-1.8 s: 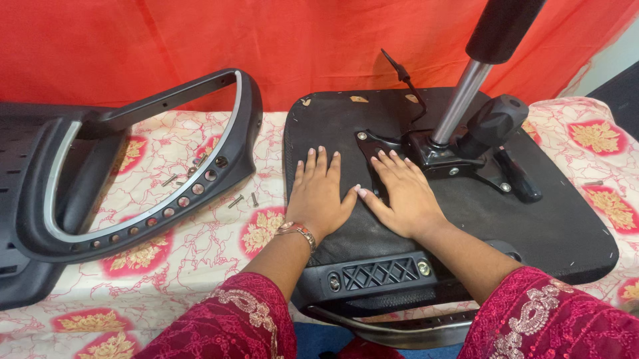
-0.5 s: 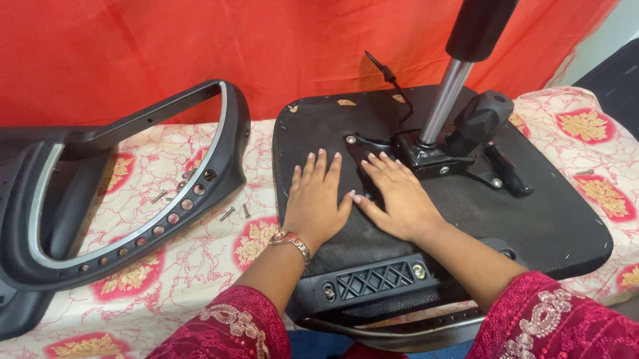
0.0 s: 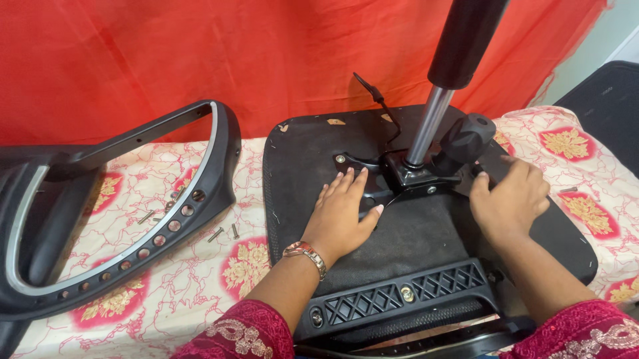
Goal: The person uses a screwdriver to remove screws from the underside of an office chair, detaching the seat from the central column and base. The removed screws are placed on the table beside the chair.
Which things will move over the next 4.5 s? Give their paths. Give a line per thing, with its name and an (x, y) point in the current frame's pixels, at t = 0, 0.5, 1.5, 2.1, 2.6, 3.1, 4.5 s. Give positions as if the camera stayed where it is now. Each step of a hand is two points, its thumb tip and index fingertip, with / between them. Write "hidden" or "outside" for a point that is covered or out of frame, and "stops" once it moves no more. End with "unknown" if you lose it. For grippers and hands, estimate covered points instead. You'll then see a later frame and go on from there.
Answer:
black-handled screwdriver: (479, 172) (491, 177) (370, 183) (375, 139) (441, 143) (419, 155) (390, 155)
left hand: (379, 208)/(361, 169) (377, 215)/(362, 182) (324, 179)/(324, 200) (303, 164)/(325, 172) (371, 232)/(365, 199) stops
right hand: (483, 175)/(510, 157) (488, 186)/(497, 186) (385, 193)/(407, 179) (379, 168)/(374, 154) (432, 131)/(433, 133) (411, 144)/(415, 147) (370, 171)/(398, 159)

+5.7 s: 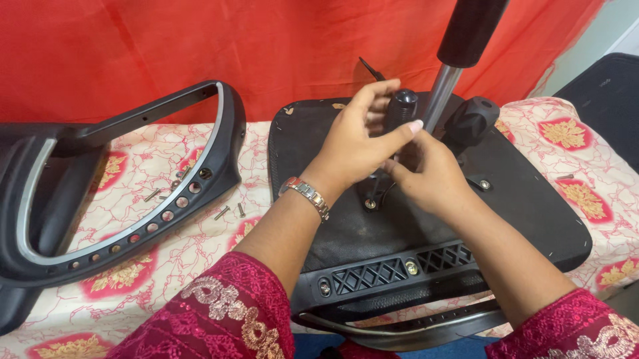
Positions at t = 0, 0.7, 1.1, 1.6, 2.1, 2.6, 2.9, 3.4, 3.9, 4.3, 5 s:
black-handled screwdriver: (393, 132) (396, 132) (405, 142) (401, 140) (412, 139) (405, 136) (399, 134) (394, 133) (387, 139) (387, 133) (384, 135)
left hand: (416, 124)/(403, 91) (412, 129)/(399, 99) (367, 182)/(363, 168) (361, 214)/(362, 192) (363, 212)/(363, 192) (362, 212)/(362, 191) (362, 212)/(362, 190) (363, 212)/(363, 191) (382, 137)/(382, 103) (413, 131)/(388, 113) (406, 133)/(389, 113)
right hand: (380, 162)/(387, 137) (381, 161)/(392, 131) (381, 164)/(397, 139) (381, 164)/(398, 138) (390, 147)/(399, 143) (382, 151)/(392, 141) (384, 156)/(394, 126) (380, 156)/(389, 128) (377, 161)/(387, 132) (375, 163)/(388, 152) (371, 172)/(393, 155)

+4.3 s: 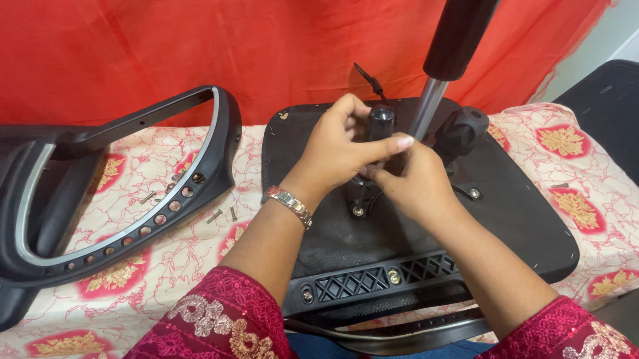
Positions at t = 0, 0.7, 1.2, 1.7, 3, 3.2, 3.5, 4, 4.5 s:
left hand: (401, 141)/(377, 122) (394, 142)/(379, 122) (399, 144)/(387, 120) (388, 142)/(390, 123) (398, 144)/(379, 124) (386, 131)/(382, 110) (389, 139)/(384, 109) (396, 139)/(377, 113) (388, 134)/(382, 113)
right hand: (365, 171)/(379, 160) (362, 180)/(384, 164) (373, 174)/(382, 158) (365, 167)/(372, 145) (364, 169)/(369, 147) (367, 164)/(380, 137) (366, 167)/(382, 132) (359, 169)/(367, 159) (359, 165)/(371, 152)

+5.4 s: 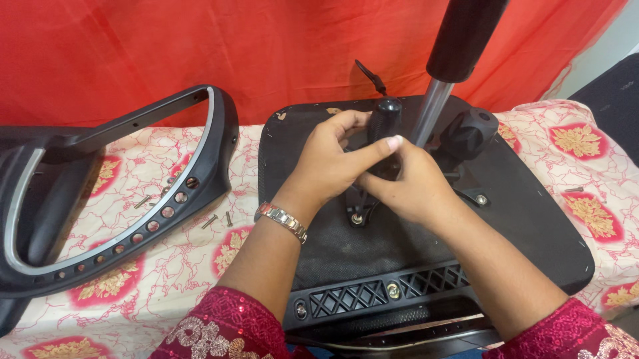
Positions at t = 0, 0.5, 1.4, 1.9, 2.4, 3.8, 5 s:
black-handled screwdriver: (379, 142) (370, 144) (278, 148) (287, 170) (292, 172) stops
left hand: (394, 144)/(385, 122) (389, 151)/(368, 128) (257, 122)/(264, 126) (261, 159)/(274, 160) (274, 163)/(285, 166) stops
right hand: (359, 178)/(371, 157) (358, 180)/(368, 165) (354, 222)/(358, 209) (356, 226)/(360, 217) (356, 226)/(351, 213) (357, 225)/(352, 215) (360, 226)/(361, 200)

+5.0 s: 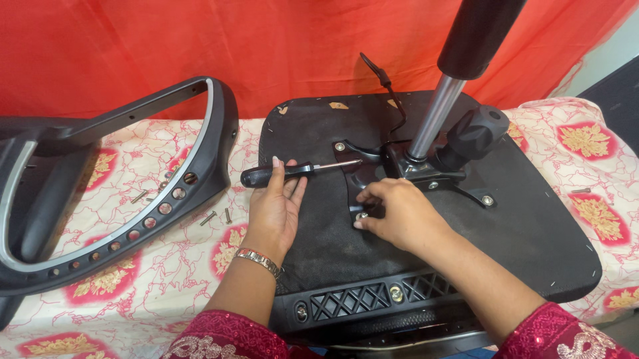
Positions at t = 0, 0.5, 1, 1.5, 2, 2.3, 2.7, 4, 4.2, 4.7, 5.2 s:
metal screw with washer: (361, 216) (360, 214) (360, 215) (361, 218) (365, 213) (366, 220) (363, 218) (334, 188) (329, 190) (323, 190) (312, 197)
left hand: (276, 160)/(287, 163) (276, 160)/(288, 162) (277, 160)/(289, 163) (278, 160)/(289, 163) (289, 167)/(288, 161) (294, 173)/(284, 161) (282, 171)/(278, 160) (325, 185)/(331, 183) (315, 188)/(321, 187) (306, 184)/(309, 179) (301, 187)/(303, 180)
right hand: (359, 225)/(360, 199) (357, 219)/(364, 210) (361, 222)/(359, 214) (357, 225)/(363, 217) (362, 221)/(359, 213) (366, 231)/(364, 217) (362, 224)/(361, 214) (334, 194)/(334, 178) (327, 199)/(330, 178) (321, 200)/(326, 180) (316, 199)/(318, 189)

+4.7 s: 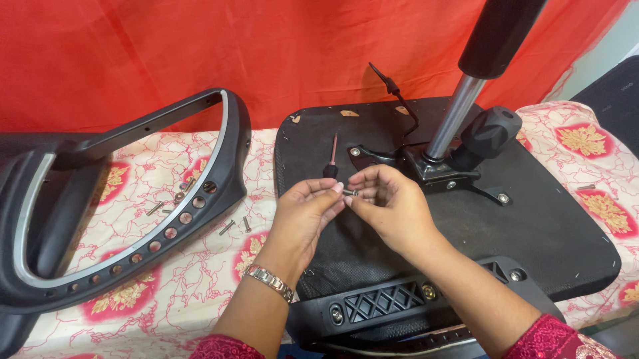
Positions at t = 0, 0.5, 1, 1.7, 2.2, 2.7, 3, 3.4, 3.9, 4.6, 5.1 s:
black-handled screwdriver: (330, 171) (330, 171) (330, 171) (330, 171) (326, 188) (366, 151) (396, 109) (398, 95) (388, 87) (375, 85) (384, 87)
metal screw with washer: (348, 192) (338, 199) (293, 210) (238, 223) (238, 229) stops
left hand: (333, 186)/(334, 182) (328, 190)/(328, 184) (245, 213)/(241, 207) (245, 218)/(241, 210) (319, 205)/(341, 183) (368, 168)/(356, 142) (356, 156)/(344, 129) (372, 188)/(356, 159) stops
right hand: (349, 201)/(352, 182) (345, 201)/(346, 191) (343, 235)/(334, 200) (341, 237)/(322, 199) (334, 239)/(328, 210) (350, 176)/(357, 138) (374, 126)/(382, 112) (389, 95)/(402, 92) (374, 90)/(390, 84) (351, 95)/(357, 92) (366, 107)/(390, 80)

